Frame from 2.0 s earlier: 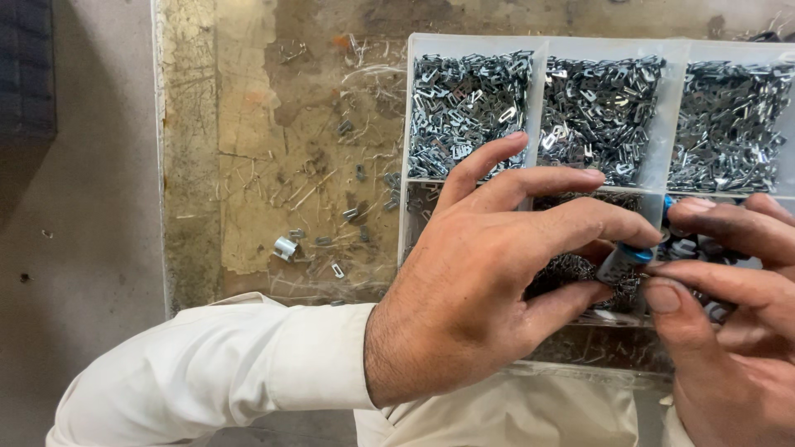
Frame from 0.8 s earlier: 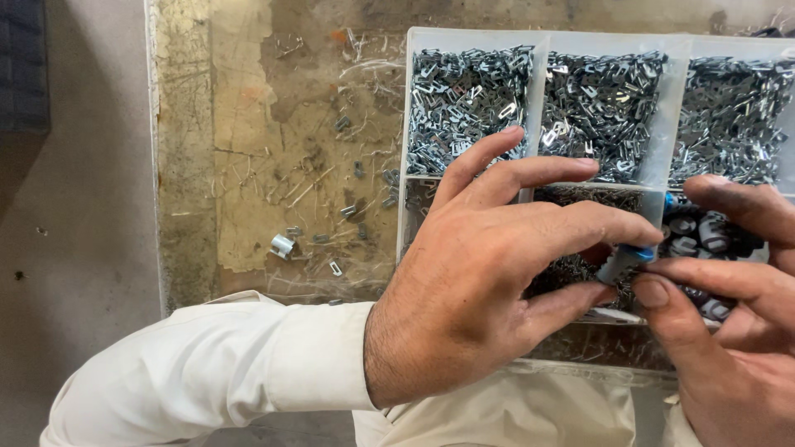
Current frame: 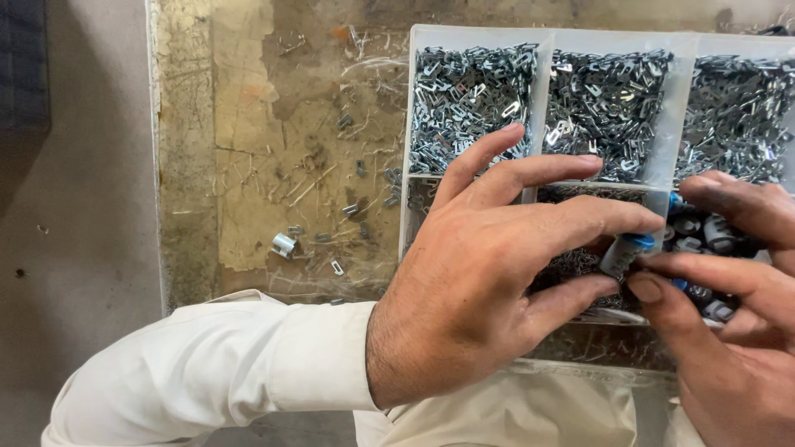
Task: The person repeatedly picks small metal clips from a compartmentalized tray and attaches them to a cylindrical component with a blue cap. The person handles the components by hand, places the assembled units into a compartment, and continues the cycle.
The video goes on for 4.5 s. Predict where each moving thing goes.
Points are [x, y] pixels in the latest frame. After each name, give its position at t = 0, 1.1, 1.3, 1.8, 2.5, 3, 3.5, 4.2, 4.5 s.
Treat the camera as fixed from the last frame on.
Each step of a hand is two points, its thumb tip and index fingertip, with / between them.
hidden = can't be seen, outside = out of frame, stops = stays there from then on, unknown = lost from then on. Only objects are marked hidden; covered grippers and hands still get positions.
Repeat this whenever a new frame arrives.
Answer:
grey lock cylinder with blue cap: [626, 253] [630, 262] [628, 250] outside outside outside outside outside [559, 445]
black-headed keys on a ring: hidden hidden hidden hidden outside [778, 340] [774, 311] stops
left hand: [610, 293]/[655, 219] [611, 300]/[661, 234] [612, 287]/[667, 221] outside outside/[563, 431] outside/[567, 430] outside/[564, 424] outside/[560, 419] outside/[559, 417]
right hand: [629, 272]/[650, 258] [632, 291]/[650, 279] [644, 268]/[646, 258] outside outside [751, 342]/outside outside [708, 159]/[692, 81] [715, 139]/[694, 75]

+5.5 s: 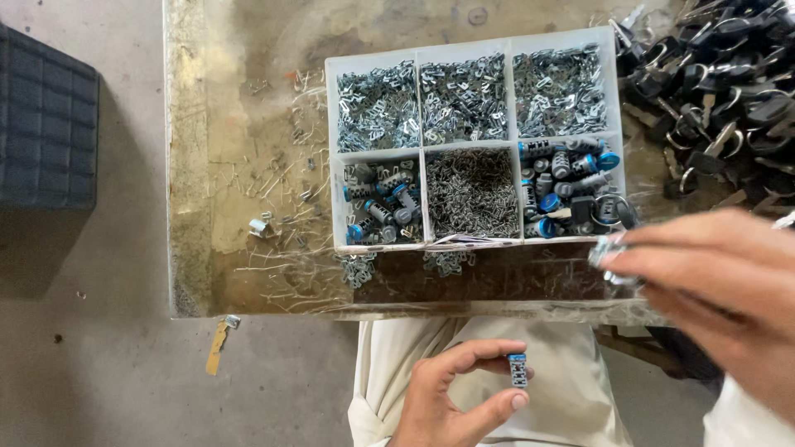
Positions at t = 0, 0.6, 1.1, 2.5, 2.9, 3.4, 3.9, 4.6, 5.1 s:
grey lock cylinder with blue cap: [518, 370] [513, 361] [480, 349] [378, 330] [377, 330] [411, 334] [421, 338] [419, 343] [392, 328]
bunch of small metal clips: [612, 262] [589, 264] [577, 268] stops
small flat metal clip: hidden hidden hidden hidden hidden [434, 328] [440, 333] [418, 325] [402, 319]
left hand: [522, 400]/[518, 351] [518, 390]/[510, 340] [486, 376]/[479, 327] [386, 354]/[376, 308] [385, 351]/[375, 305] [415, 359]/[408, 309] [426, 366]/[417, 313] [423, 367]/[417, 315] [402, 352]/[389, 305]
right hand: [633, 285]/[603, 250] [601, 297]/[583, 262] [600, 285]/[586, 254] [406, 296]/[389, 264] [414, 309]/[403, 279] [445, 338]/[443, 310] [445, 343]/[448, 327] [445, 336]/[447, 318] [420, 320]/[408, 297]

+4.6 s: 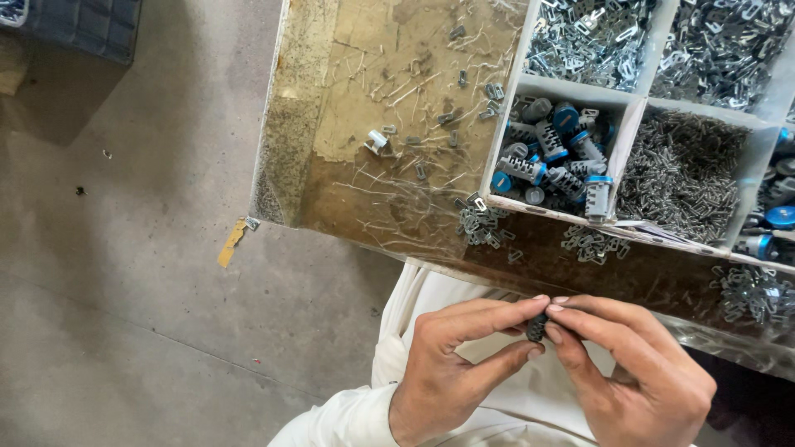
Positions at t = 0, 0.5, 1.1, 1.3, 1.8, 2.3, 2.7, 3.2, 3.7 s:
grey lock cylinder with blue cap: [537, 327] [497, 299] [553, 328] [559, 329] [573, 337] [592, 339] [605, 342] [622, 348] [621, 350]
small flat metal clip: [531, 304] [515, 293] [563, 333] [562, 332] hidden hidden hidden hidden hidden
small flat metal clip: hidden hidden hidden hidden hidden [712, 300] [672, 325] [625, 354] [625, 351]
left hand: [534, 354]/[542, 295] [507, 329]/[497, 271] [552, 358]/[554, 297] [559, 361]/[561, 301] [576, 367]/[570, 311] [597, 373]/[589, 315] [609, 374]/[605, 318] [618, 378]/[623, 321] [617, 381]/[622, 325]
right hand: [556, 325]/[566, 306] [535, 299]/[534, 271] [573, 337]/[585, 321] [573, 336]/[584, 320] [718, 339]/[738, 315] [699, 327]/[728, 311] [683, 351]/[706, 338] [630, 361]/[648, 350] [640, 374]/[648, 351]

